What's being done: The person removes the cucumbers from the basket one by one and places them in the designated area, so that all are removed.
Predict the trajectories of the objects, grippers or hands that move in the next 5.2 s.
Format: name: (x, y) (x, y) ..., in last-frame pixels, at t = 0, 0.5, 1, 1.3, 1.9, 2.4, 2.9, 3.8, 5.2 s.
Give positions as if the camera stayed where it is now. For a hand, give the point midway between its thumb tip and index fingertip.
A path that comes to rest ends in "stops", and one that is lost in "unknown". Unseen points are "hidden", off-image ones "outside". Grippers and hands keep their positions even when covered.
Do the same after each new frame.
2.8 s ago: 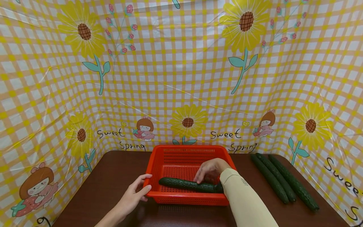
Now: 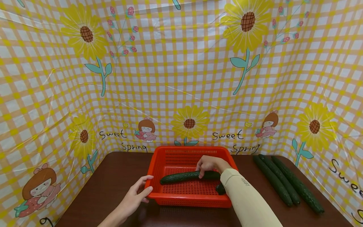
dark green cucumber: (191, 176) (191, 176) (191, 176) (191, 176) (191, 177) (191, 178) (190, 175) (190, 170) (192, 153)
right hand: (207, 173) (209, 172) (212, 173) (211, 174) (211, 175) (212, 175) (212, 173) (210, 169) (212, 154)

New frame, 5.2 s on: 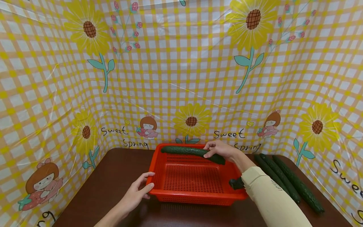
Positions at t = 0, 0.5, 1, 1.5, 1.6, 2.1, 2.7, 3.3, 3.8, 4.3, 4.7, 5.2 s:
dark green cucumber: (194, 151) (198, 149) (203, 143) (210, 141) (211, 141) (221, 140) (233, 144) (247, 150) (254, 156) (260, 162) (263, 167) (265, 171)
right hand: (213, 153) (216, 150) (219, 147) (224, 146) (225, 145) (235, 144) (245, 149) (258, 155) (264, 161) (271, 166) (273, 171) (275, 177)

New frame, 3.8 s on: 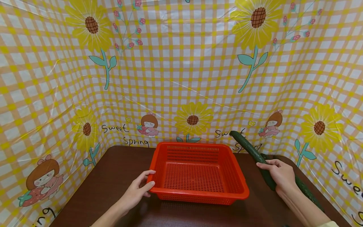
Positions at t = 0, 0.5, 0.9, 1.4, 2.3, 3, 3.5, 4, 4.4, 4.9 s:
dark green cucumber: (256, 156) (263, 162) (265, 167) (267, 172) (268, 177) stops
right hand: (266, 161) (272, 166) (274, 171) (276, 177) (277, 182) (277, 178) (267, 169) (255, 160) (244, 159) (232, 157)

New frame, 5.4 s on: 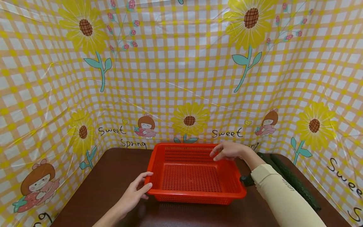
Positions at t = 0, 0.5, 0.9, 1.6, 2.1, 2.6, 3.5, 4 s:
right hand: (221, 157) (214, 160) (208, 164) (209, 180) (212, 186) (214, 190) (210, 179) (211, 184)

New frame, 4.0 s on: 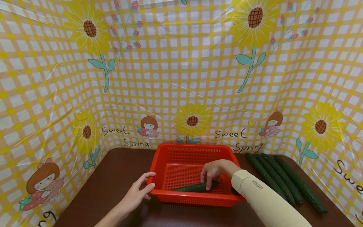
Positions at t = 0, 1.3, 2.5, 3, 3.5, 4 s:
dark green cucumber: (192, 189) (193, 176) (193, 172) (193, 168) (193, 161) (196, 154)
right hand: (214, 185) (213, 175) (215, 171) (217, 165) (217, 159) (217, 155)

